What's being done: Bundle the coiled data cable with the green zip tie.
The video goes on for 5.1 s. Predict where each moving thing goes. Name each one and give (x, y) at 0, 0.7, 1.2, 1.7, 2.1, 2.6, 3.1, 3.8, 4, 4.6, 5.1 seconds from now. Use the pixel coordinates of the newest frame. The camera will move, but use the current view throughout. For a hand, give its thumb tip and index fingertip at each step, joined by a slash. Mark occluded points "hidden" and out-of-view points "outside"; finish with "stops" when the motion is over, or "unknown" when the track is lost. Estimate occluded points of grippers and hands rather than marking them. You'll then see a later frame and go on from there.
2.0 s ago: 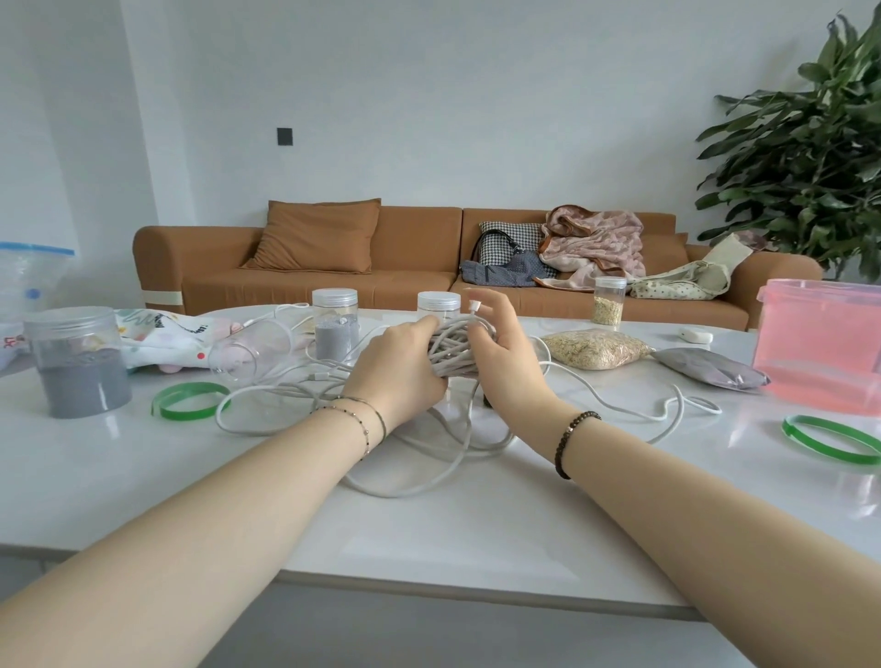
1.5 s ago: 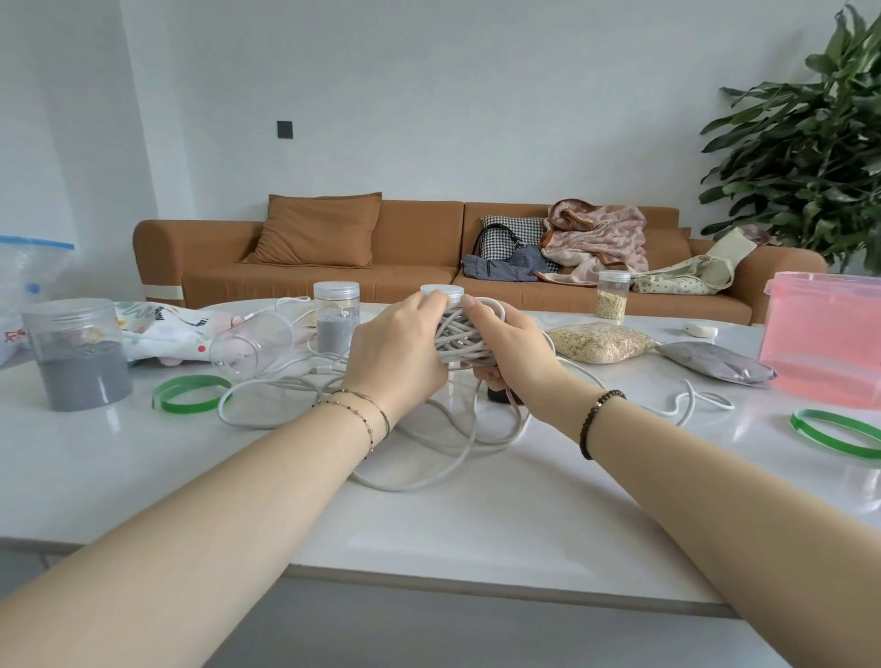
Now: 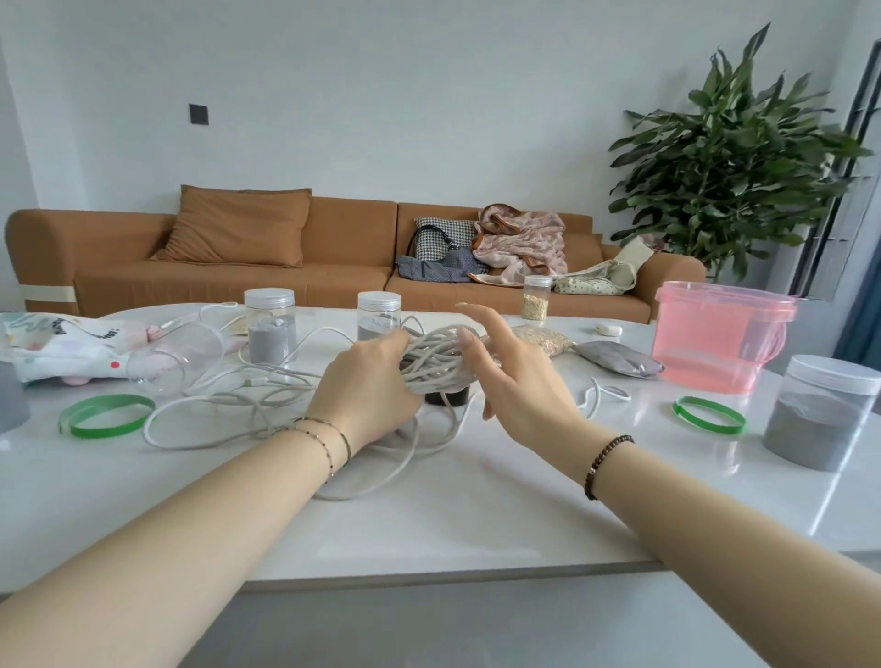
thick white data cable: (438, 361) (527, 372) (478, 347) (396, 324) (372, 332) (396, 341) (392, 330) (398, 330) (401, 331) (328, 279) (398, 336)
green zip tie: (709, 415) (701, 412) (670, 383) (469, 361) (401, 334) (388, 352) (405, 340) (416, 339) (416, 341) (338, 315) (426, 310)
left hand: (409, 388)/(414, 366) (527, 426)/(506, 427) (515, 399)/(498, 383) (423, 368)/(415, 364) (393, 376)/(401, 359) (441, 366)/(450, 367) (391, 303)/(432, 345) (391, 304)/(430, 348) (402, 308)/(436, 353) (359, 296)/(354, 292) (386, 356)/(365, 303)
right hand: (463, 332)/(455, 311) (726, 445)/(706, 451) (695, 389)/(686, 400) (464, 353)/(457, 344) (401, 336)/(395, 332) (402, 358)/(395, 351) (403, 343)/(417, 278) (432, 331)/(439, 351) (428, 335)/(432, 355) (457, 315)/(466, 280) (453, 289)/(445, 352)

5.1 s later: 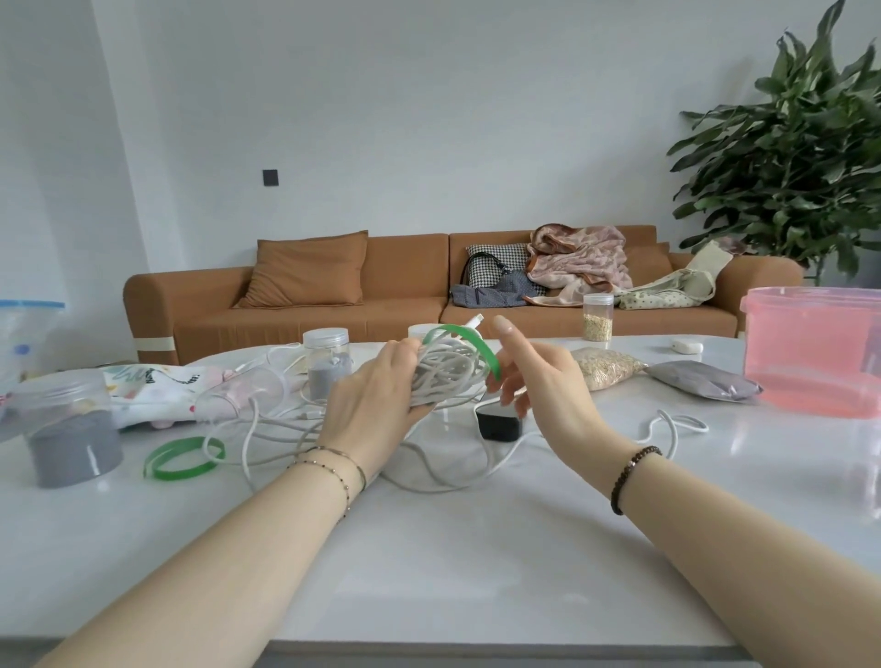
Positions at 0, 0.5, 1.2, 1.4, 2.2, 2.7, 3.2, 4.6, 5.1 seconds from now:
thick white data cable: (447, 369) (433, 371) (416, 366) (412, 359) (428, 364) (433, 362) (432, 360) (447, 371) (443, 363)
green zip tie: (472, 342) (423, 367) (398, 384) (401, 384) (433, 367) (430, 369) (425, 368) (437, 375) (441, 367)
left hand: (436, 391)/(412, 337) (422, 398)/(390, 362) (391, 377)/(371, 365) (394, 378)/(373, 377) (448, 387)/(461, 384) (443, 385)/(455, 389) (447, 362)/(457, 386) (447, 365)/(455, 377) (418, 346)/(447, 367)
right hand: (499, 318)/(496, 385) (437, 393)/(450, 423) (412, 419)/(433, 448) (423, 410)/(441, 439) (471, 370)/(473, 394) (461, 379)/(461, 400) (454, 377)/(454, 404) (459, 382)/(478, 395) (462, 365)/(485, 375)

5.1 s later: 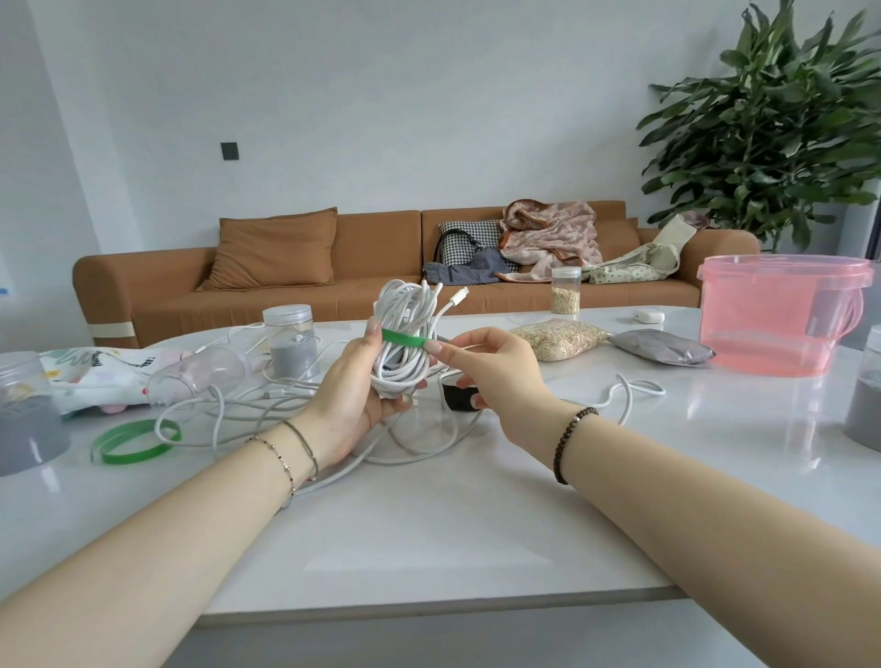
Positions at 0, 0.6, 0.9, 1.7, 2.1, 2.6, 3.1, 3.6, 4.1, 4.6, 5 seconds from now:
thick white data cable: (405, 335) (416, 327) (411, 330) (421, 342) (431, 338) (430, 351) (425, 354) (423, 346) (423, 353) (412, 357) (191, 344)
green zip tie: (403, 339) (411, 340) (410, 334) (417, 354) (429, 336) (431, 348) (419, 356) (405, 352) (421, 362) (398, 369) (127, 364)
left hand: (379, 318)/(410, 339) (393, 319)/(414, 333) (389, 318)/(419, 335) (405, 339)/(415, 347) (401, 333)/(419, 353) (410, 343)/(424, 358) (417, 351)/(431, 360) (413, 351)/(426, 350) (396, 343)/(414, 345) (412, 362)/(403, 338) (147, 347)/(125, 295)
right hand: (424, 336)/(448, 346) (428, 337)/(434, 348) (425, 323)/(426, 346) (425, 354)/(426, 363) (449, 330)/(437, 348) (442, 335)/(438, 362) (429, 350)/(430, 366) (424, 353)/(442, 372) (435, 355)/(439, 377) (439, 340)/(444, 378) (191, 345)/(180, 345)

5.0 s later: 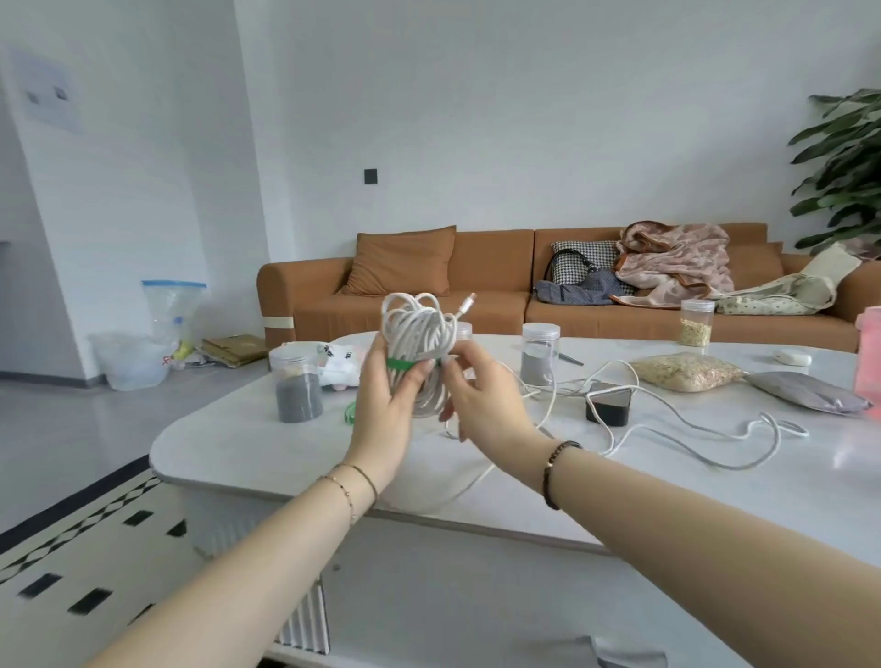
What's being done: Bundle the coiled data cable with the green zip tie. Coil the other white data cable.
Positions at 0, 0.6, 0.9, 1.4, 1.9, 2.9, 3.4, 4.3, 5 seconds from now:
thick white data cable: (418, 351) (313, 431) (306, 425) stops
green zip tie: (405, 364) (315, 428) (300, 428) (313, 420) stops
thin white data cable: (485, 468) (485, 468) (485, 468) (485, 468) (485, 468) (561, 421) (584, 412) (831, 271) hidden
left hand: (430, 356)/(415, 322) (307, 425)/(328, 401) (289, 423)/(291, 413) (396, 392)/(393, 372) (503, 426)/(490, 404) (459, 401)/(460, 379) (478, 394)/(488, 395) (571, 308)/(573, 310) (682, 455)/(694, 428)
right hand: (447, 356)/(436, 355) (348, 444)/(326, 430) (342, 451)/(331, 438) (490, 401)/(469, 407) (599, 440)/(588, 427) (648, 391)/(649, 426) (627, 410)/(644, 441) (635, 334)/(622, 345) (715, 440)/(717, 465)

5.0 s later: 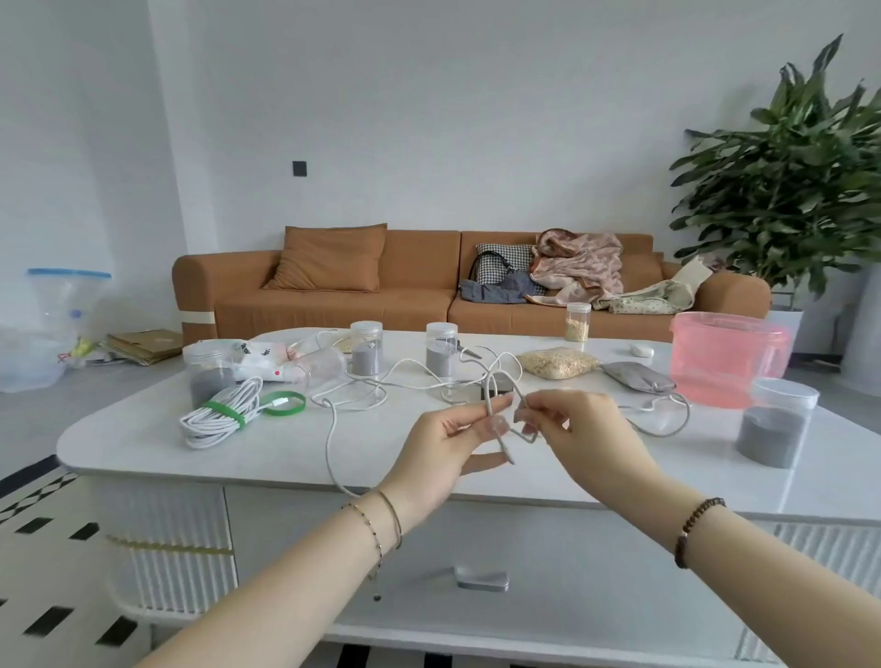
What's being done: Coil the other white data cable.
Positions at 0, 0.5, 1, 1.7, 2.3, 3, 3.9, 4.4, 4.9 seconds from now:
thin white data cable: (501, 406) (493, 402) (415, 415) (452, 447) (458, 420) (431, 378) (440, 366) (449, 378) (414, 315)
black charger block: (496, 391) (496, 391) (496, 391) (496, 391) (496, 391) (511, 406) (483, 370) stops
left hand: (498, 421)/(511, 402) (488, 386)/(509, 388) (346, 354)/(364, 362) (435, 404)/(450, 416) (431, 405)/(438, 434) (412, 360)/(412, 396) (438, 368)/(435, 397) (447, 372)/(441, 398) (384, 296)/(396, 291)
right hand: (524, 410)/(522, 427) (514, 415)/(516, 442) (523, 406)/(532, 425) (487, 456)/(492, 455) (510, 452)/(561, 450) (506, 418)/(513, 388) (470, 380)/(496, 369) (476, 325)/(480, 333) (477, 336)/(474, 350)

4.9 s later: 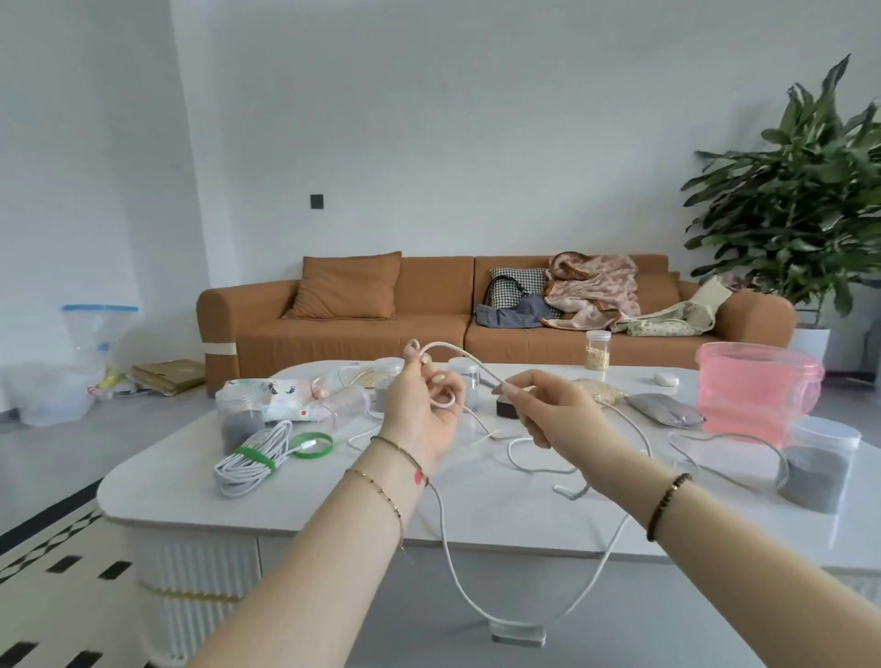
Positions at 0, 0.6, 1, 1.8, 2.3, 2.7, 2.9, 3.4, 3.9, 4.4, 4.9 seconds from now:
thin white data cable: (447, 372) (481, 437) (464, 442) (493, 493) (515, 497) (513, 479) (503, 464) (473, 457) (478, 460) (470, 460) (452, 458)
left hand: (414, 347)/(427, 344) (477, 422)/(499, 420) (469, 429)/(488, 431) (497, 473)/(504, 485) (510, 496)/(509, 523) (510, 493)/(505, 514) (503, 472)/(504, 491) (474, 446)/(483, 466) (476, 432)/(485, 462) (481, 442)/(480, 466) (446, 431)/(467, 452)
right hand: (507, 386)/(504, 399) (533, 452)/(498, 434) (501, 473)/(504, 459) (531, 490)/(545, 496) (537, 506)/(565, 497) (551, 474)/(574, 489) (563, 470)/(558, 470) (577, 448)/(556, 394) (548, 479)/(522, 467) (509, 510)/(520, 523) (525, 516)/(519, 522)

